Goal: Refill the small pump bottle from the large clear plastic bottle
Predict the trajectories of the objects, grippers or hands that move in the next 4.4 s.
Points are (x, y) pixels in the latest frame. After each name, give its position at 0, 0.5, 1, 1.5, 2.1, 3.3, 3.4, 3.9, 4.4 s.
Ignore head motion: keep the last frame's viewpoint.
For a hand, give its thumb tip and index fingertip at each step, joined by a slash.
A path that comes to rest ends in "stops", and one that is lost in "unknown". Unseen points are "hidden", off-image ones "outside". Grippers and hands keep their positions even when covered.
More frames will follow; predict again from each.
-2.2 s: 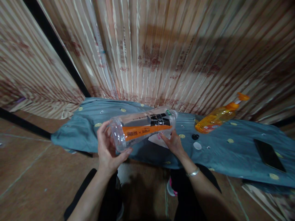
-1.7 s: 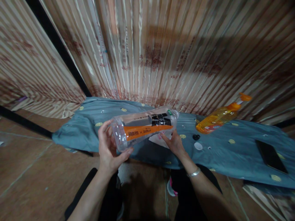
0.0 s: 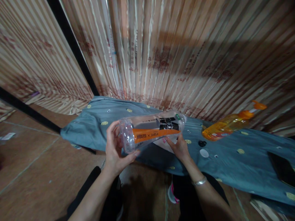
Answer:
left hand: (144, 155)/(120, 122) (144, 155)/(120, 122) (143, 155)/(120, 121) (142, 154)/(121, 120) (139, 149)/(120, 120) (140, 154)/(119, 118) stops

